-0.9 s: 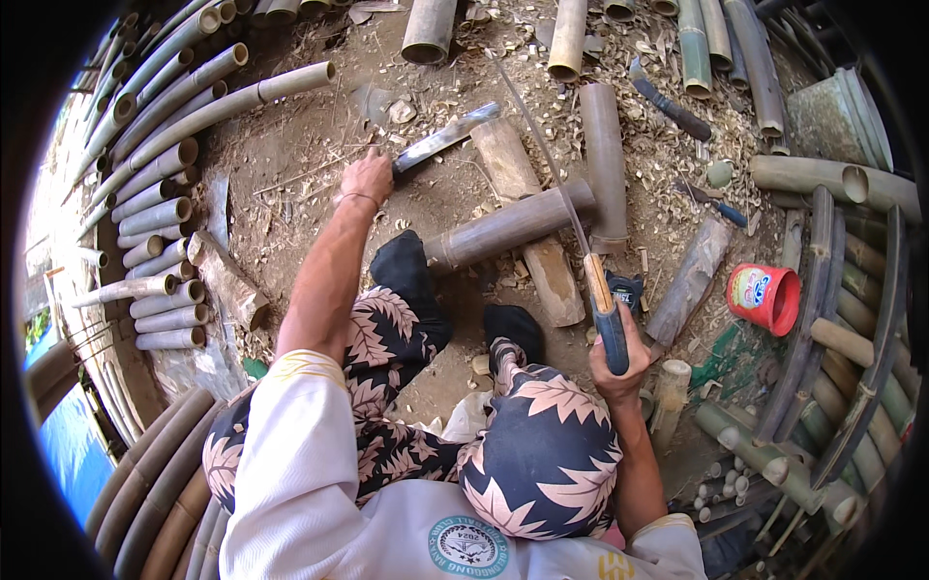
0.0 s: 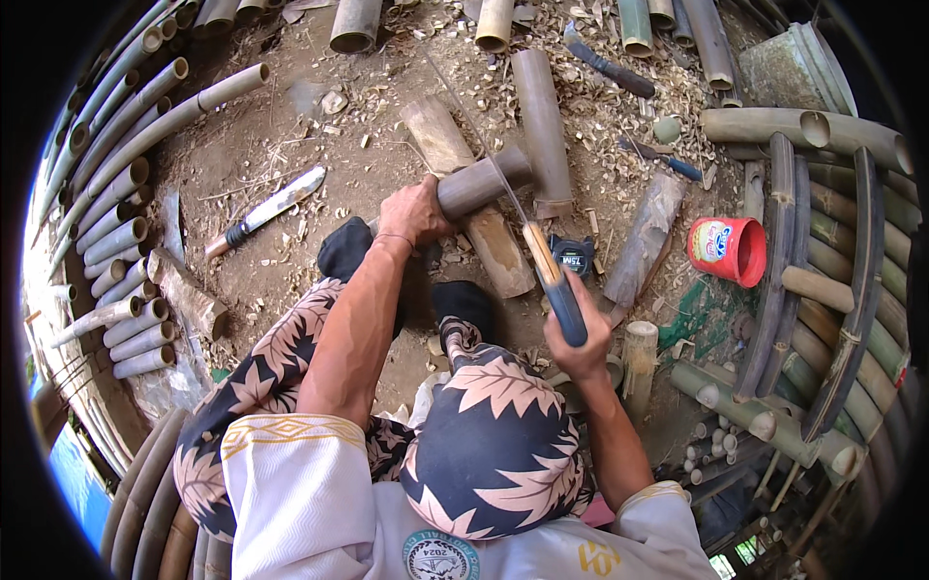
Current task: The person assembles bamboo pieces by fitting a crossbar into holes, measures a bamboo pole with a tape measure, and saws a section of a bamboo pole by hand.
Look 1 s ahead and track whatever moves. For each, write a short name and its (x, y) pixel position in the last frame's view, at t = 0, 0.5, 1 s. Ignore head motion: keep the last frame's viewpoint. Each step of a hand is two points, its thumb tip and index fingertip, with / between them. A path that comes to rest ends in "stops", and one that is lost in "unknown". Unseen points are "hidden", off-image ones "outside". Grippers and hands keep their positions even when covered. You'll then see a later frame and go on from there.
hand saw with wooden and dark handle: (523, 217) (516, 210) (547, 279)
right hand: (554, 326)/(570, 277) (554, 323)/(569, 280) (574, 371)/(588, 328)

